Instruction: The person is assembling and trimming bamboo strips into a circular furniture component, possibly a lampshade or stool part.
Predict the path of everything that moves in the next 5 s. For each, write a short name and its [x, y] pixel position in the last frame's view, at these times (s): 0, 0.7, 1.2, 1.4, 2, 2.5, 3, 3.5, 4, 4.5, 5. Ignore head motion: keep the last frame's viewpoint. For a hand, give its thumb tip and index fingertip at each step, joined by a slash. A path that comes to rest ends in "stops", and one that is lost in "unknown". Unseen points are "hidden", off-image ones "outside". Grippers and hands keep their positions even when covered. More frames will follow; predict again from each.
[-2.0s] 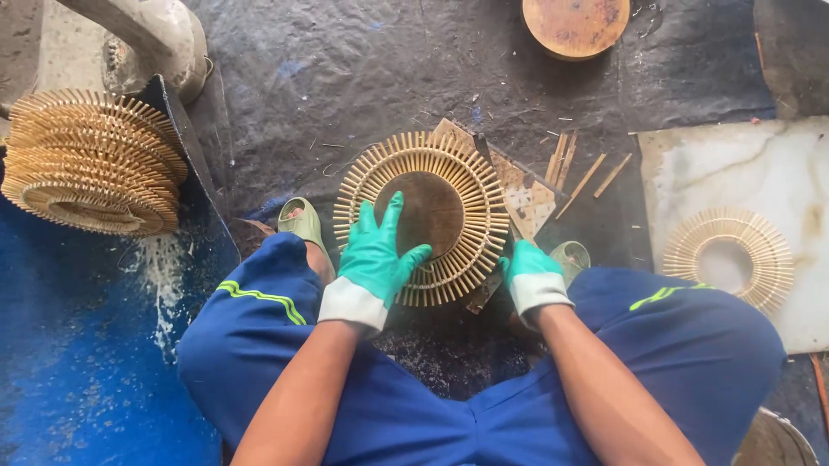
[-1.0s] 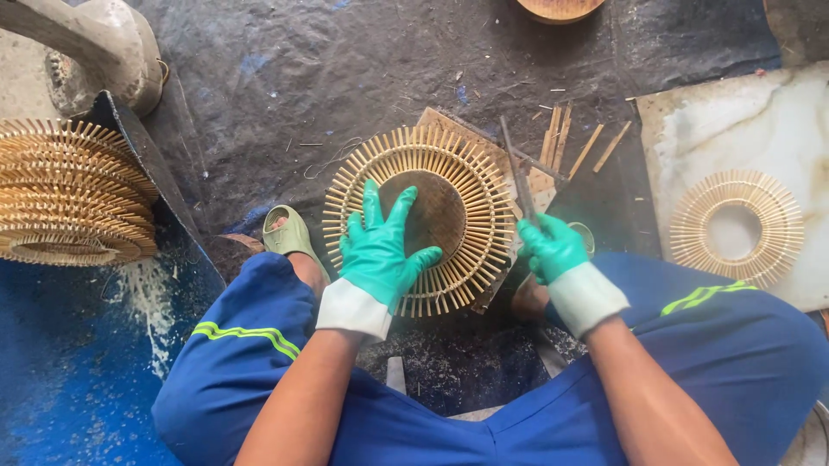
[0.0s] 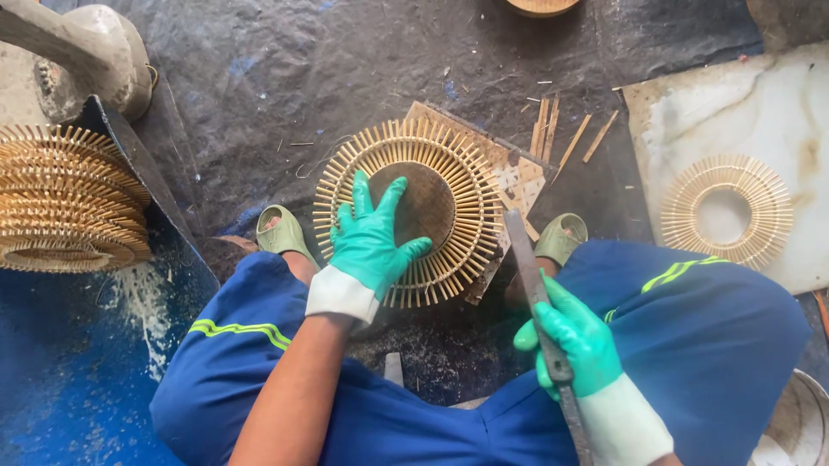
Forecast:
round spoked bamboo frame on a wooden disc: [408, 212] [411, 218] [414, 223] [415, 223] [416, 220] [411, 224] [417, 221] [416, 228] [398, 235] [395, 228] [400, 224]
long flat metal blade: [549, 337] [555, 335] [554, 339] [561, 343] [562, 350] [561, 350] [555, 352] [736, 250] [613, 254] [611, 259] [624, 247]
left hand: [426, 250]/[399, 183] [414, 259]/[417, 202] [437, 255]/[410, 199] [432, 258]/[414, 198] [437, 263]/[425, 203] [433, 264]/[420, 210] [440, 258]/[410, 197] [349, 250]/[308, 228] [422, 263]/[377, 204] [418, 268]/[398, 209] [417, 266]/[409, 216]
right hand: [540, 310]/[530, 284] [549, 313]/[546, 277] [545, 302]/[539, 270] [549, 306]/[532, 285] [552, 310]/[531, 285] [552, 311]/[531, 288] [547, 310]/[528, 285] [752, 203]/[696, 194] [517, 250]/[499, 235] [516, 259]/[493, 244] [520, 248]/[502, 228]

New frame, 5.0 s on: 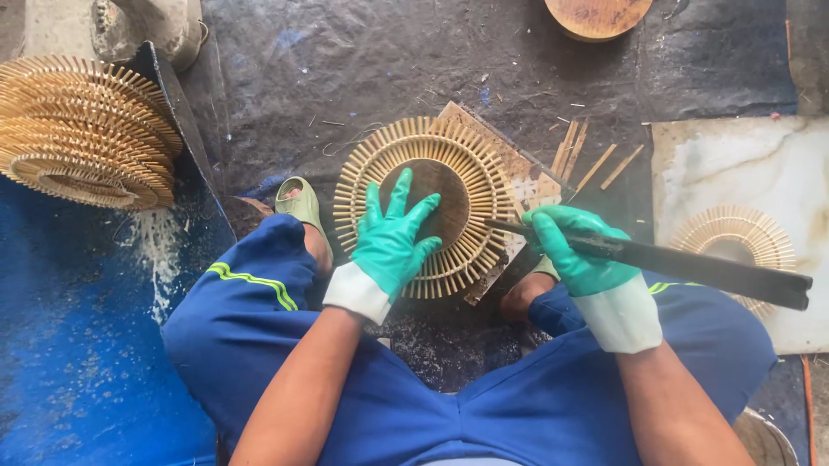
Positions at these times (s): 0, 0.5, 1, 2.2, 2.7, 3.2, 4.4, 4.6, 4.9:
round spoked bamboo frame on a wooden disc: [425, 207] [433, 214] [548, 220] [420, 217] [413, 216] stops
long flat metal blade: [641, 256] [484, 164] [580, 197] [578, 329] [554, 341] [551, 328] [557, 331] [557, 334] [554, 327]
left hand: [434, 250]/[435, 201] [353, 205]/[346, 210] [536, 241]/[541, 193] [468, 244]/[438, 166] [459, 254]/[443, 167] [448, 260]/[448, 172] [456, 246]/[445, 172] [452, 249]/[449, 174] [448, 255]/[454, 178]
right hand: [542, 242]/[528, 222] [472, 203]/[469, 185] [563, 184]/[535, 177] [580, 284]/[567, 259] [557, 295]/[538, 284] [553, 288]/[538, 270] stops

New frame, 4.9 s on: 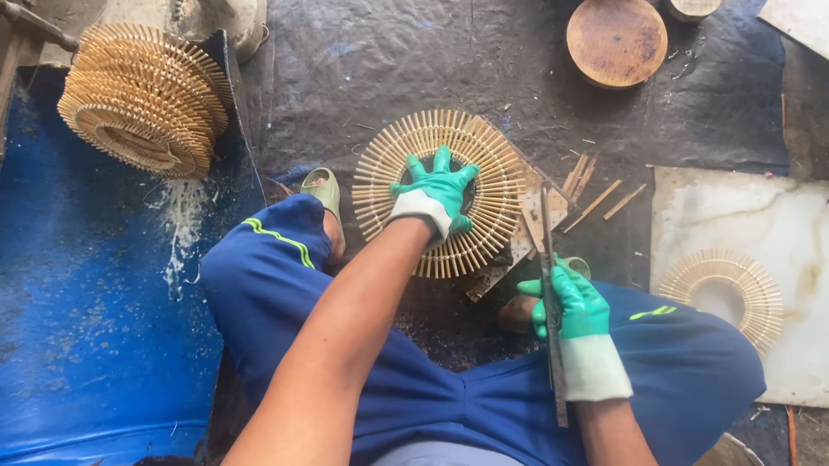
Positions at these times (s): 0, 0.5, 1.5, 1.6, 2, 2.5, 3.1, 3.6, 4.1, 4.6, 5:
left hand: [465, 230]/[477, 166] [473, 222]/[479, 175] [476, 219]/[479, 167] [476, 221]/[481, 169] [477, 223]/[475, 158] [480, 224]/[483, 168] [474, 232]/[486, 169] [483, 225]/[486, 172] stops
right hand: [556, 270]/[542, 257] [560, 269]/[544, 257] [559, 271]/[539, 276] [561, 271]/[543, 269] [563, 269]/[548, 259] [561, 273]/[546, 263] [566, 274]/[550, 264] [566, 274]/[547, 273] [566, 271]/[545, 281] [568, 275]/[544, 285] [572, 274]/[550, 280]

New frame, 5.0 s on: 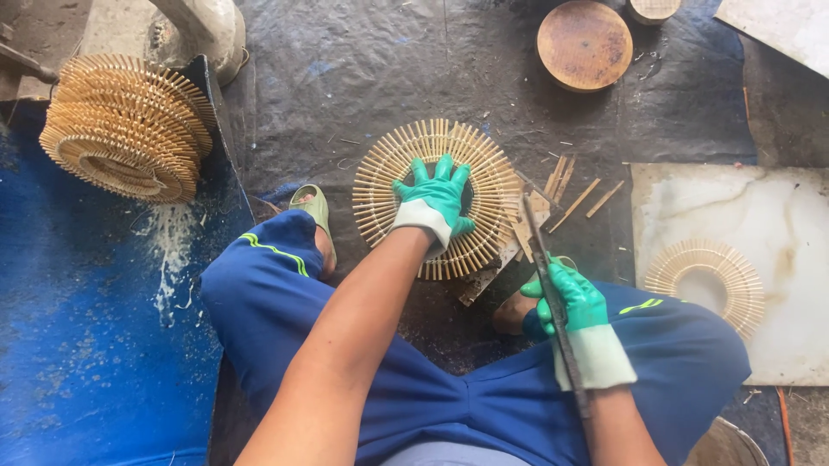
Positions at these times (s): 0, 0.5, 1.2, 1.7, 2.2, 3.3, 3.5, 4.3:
left hand: [472, 229]/[466, 167] [471, 232]/[473, 169] [466, 236]/[478, 174] [462, 239]/[479, 174] [457, 243]/[481, 180] [464, 236]/[475, 172] [478, 228]/[479, 179] [467, 235]/[478, 174]
right hand: [560, 267]/[540, 274] [557, 265]/[540, 259] [563, 265]/[547, 257] [563, 258]/[548, 249] [559, 257]/[547, 247] [553, 286]/[537, 280] [557, 283]/[541, 275] [556, 268]/[543, 259]

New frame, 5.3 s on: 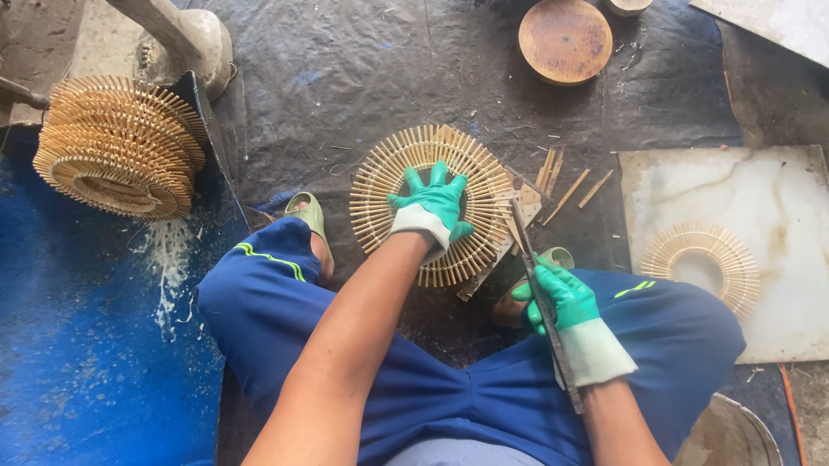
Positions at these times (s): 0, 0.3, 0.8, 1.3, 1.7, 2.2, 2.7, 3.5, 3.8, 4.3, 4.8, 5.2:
left hand: [467, 234]/[464, 179] [468, 233]/[468, 181] [465, 240]/[464, 176] [468, 234]/[466, 184] [463, 240]/[460, 179] [465, 237]/[463, 184] [462, 243]/[458, 180] [460, 242]/[463, 190] [457, 247]/[458, 186] [462, 244]/[462, 193] [463, 240]/[463, 198] [461, 240]/[452, 184]

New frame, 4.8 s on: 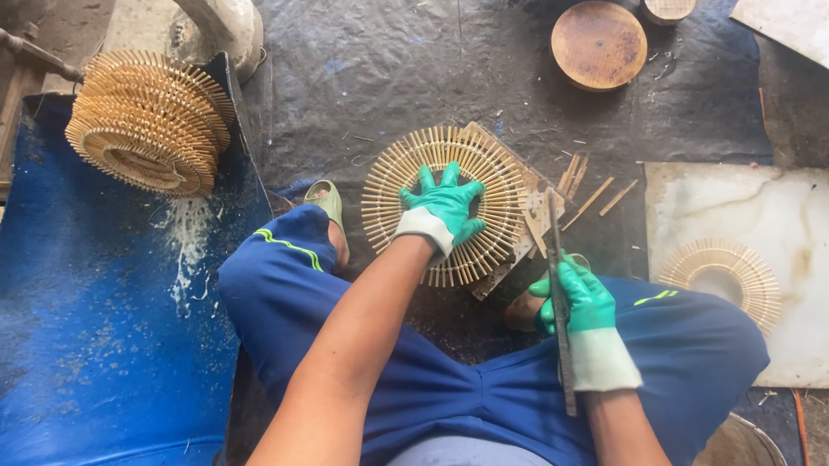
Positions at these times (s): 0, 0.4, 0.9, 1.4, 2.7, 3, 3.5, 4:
long flat metal blade: [561, 306] [560, 303] [558, 306] [562, 304] [558, 299] [559, 293] [581, 301] [552, 157]
left hand: [478, 232]/[481, 189] [477, 232]/[471, 173] [477, 227]/[475, 178] [473, 232]/[469, 172] [468, 232]/[450, 157] [463, 235]/[441, 166] [443, 213]/[394, 177] [388, 217]/[390, 207]
right hand: [563, 269]/[548, 262] [563, 266]/[547, 266] [564, 268]/[547, 267] [565, 265]/[549, 257] [562, 261]/[547, 251] [563, 258]/[550, 248] [594, 244]/[588, 226] [509, 178]/[521, 159]

